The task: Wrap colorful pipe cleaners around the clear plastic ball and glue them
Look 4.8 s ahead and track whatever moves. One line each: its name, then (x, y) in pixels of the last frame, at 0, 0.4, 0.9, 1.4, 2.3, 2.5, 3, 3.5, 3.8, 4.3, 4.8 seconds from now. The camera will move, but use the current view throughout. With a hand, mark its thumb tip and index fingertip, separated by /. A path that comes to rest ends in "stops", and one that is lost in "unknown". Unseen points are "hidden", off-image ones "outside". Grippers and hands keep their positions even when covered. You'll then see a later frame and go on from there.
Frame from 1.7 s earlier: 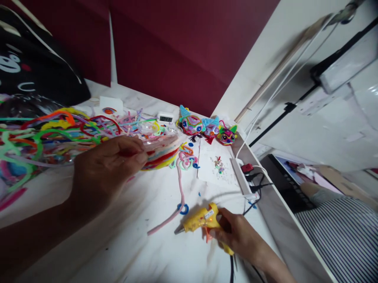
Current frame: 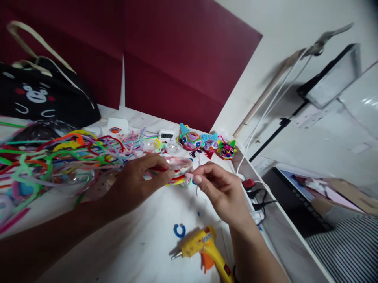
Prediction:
clear plastic ball with pipe cleaner stripes: (176, 170) (180, 175) (177, 176) (174, 181) (171, 179) (171, 179) (172, 183) (172, 183) stops
light pink pipe cleaner: (193, 175) (194, 177) (190, 179) (184, 185) (193, 180) (193, 180) (192, 181) (192, 179) (193, 179) (194, 182) (192, 185)
left hand: (172, 171)/(168, 177) (176, 178)/(174, 183) (174, 181)/(172, 186) (175, 185)/(168, 188) (165, 180)/(155, 184) (164, 180)/(154, 184) (163, 178)/(152, 184) (163, 180)/(151, 184) (160, 179)/(146, 184) (160, 178)/(149, 181) (160, 180)/(149, 180)
right hand: (196, 177)/(193, 177) (196, 180)/(193, 182) (192, 182)/(190, 184) (187, 186)/(186, 191) (189, 182)/(191, 185) (188, 182)/(191, 185) (189, 181)/(193, 185) (189, 181)/(195, 182) (190, 181)/(192, 179) (191, 184)/(193, 181) (190, 186)/(186, 185)

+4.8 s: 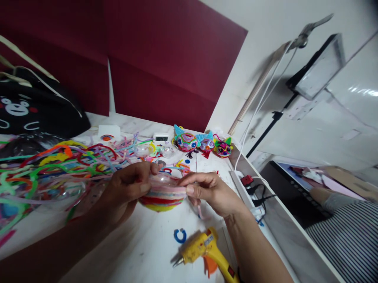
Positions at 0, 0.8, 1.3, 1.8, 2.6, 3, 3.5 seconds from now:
clear plastic ball with pipe cleaner stripes: (163, 192) (166, 196) (167, 198) (170, 200) (171, 197) (170, 197) (169, 191)
light pink pipe cleaner: (185, 190) (186, 192) (187, 194) (190, 195) (191, 188) (191, 188) (196, 175)
left hand: (152, 187)/(141, 189) (157, 187)/(146, 191) (158, 190)/(157, 197) (159, 196)/(155, 205) (161, 190)/(160, 198) (160, 193)/(162, 196) (163, 191)/(165, 190)
right hand: (184, 191)/(181, 189) (189, 190)/(188, 193) (189, 191)/(188, 194) (190, 193)/(190, 196) (191, 185)/(187, 184) (191, 185)/(187, 184) (190, 179)/(190, 175)

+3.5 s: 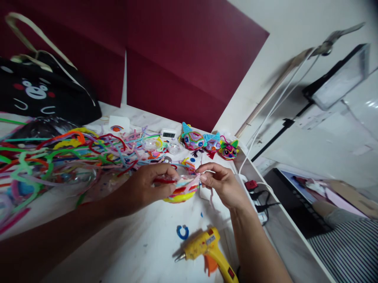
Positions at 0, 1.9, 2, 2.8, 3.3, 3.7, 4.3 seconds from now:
yellow hot glue gun: (208, 244) hidden hidden (232, 222) (227, 228) stops
clear plastic ball with pipe cleaner stripes: (179, 186) (176, 179) (176, 179) (180, 182) stops
light pink pipe cleaner: (207, 174) (187, 206) stops
left hand: (173, 186)/(174, 185) (176, 185)/(179, 186) (176, 185)/(179, 187) (180, 192)/(179, 193) (181, 193)/(180, 195) (184, 194)/(181, 196) (184, 195)/(181, 198)

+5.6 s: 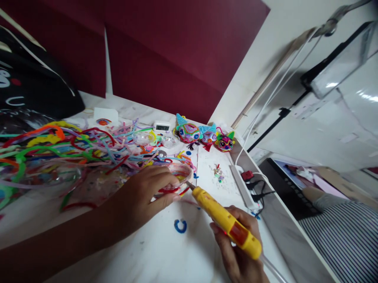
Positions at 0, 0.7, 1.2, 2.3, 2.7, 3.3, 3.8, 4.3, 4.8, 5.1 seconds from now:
yellow hot glue gun: (224, 220) (223, 222) (227, 216) (227, 214) (223, 220) (214, 229) (224, 220) (225, 214) (227, 207) (227, 212)
right hand: (218, 225)/(223, 217) (218, 229)/(222, 219) (222, 223)/(224, 214) (223, 222)/(226, 213) (220, 227)/(221, 220) (214, 234)/(216, 225) (220, 228)/(222, 220) (222, 226)/(224, 216) (224, 218)/(228, 209) (224, 222)/(227, 213)

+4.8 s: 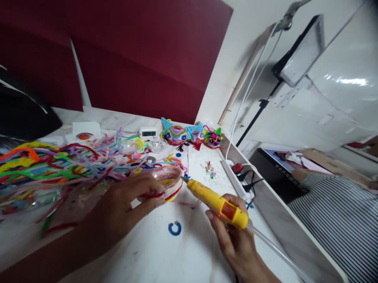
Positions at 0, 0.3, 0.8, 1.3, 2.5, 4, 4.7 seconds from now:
yellow hot glue gun: (216, 203) (215, 208) (208, 217) (202, 224) (215, 206) (198, 248) (189, 249)
clear plastic ball with pipe cleaner stripes: (165, 182) (165, 182) (164, 181) (166, 183) (165, 183) (159, 179) (150, 173)
left hand: (161, 196)/(164, 198) (161, 196)/(164, 196) (160, 194)/(164, 197) (159, 196)/(165, 198) (160, 195)/(161, 198) (157, 181)/(157, 183) (149, 180)/(151, 179)
right hand: (214, 214)/(216, 205) (212, 217)/(214, 208) (207, 227)/(208, 215) (202, 229)/(203, 223) (213, 217)/(214, 208) (201, 258)/(207, 253) unknown

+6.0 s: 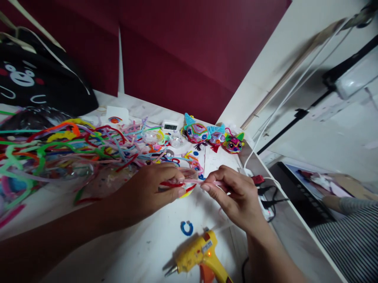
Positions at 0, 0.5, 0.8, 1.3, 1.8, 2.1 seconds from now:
clear plastic ball with pipe cleaner stripes: (182, 183) (183, 185) (182, 189) (181, 192) (181, 190) (183, 186)
left hand: (182, 187)/(183, 191) (183, 189)/(183, 192) (182, 191)/(183, 192) (185, 188)/(182, 197) (180, 181)/(177, 194) (179, 180)/(176, 192)
right hand: (203, 187)/(206, 187) (203, 188)/(200, 187) (204, 187)/(196, 187) (204, 187)/(195, 187) (201, 187)/(193, 187) (201, 183)/(204, 185)

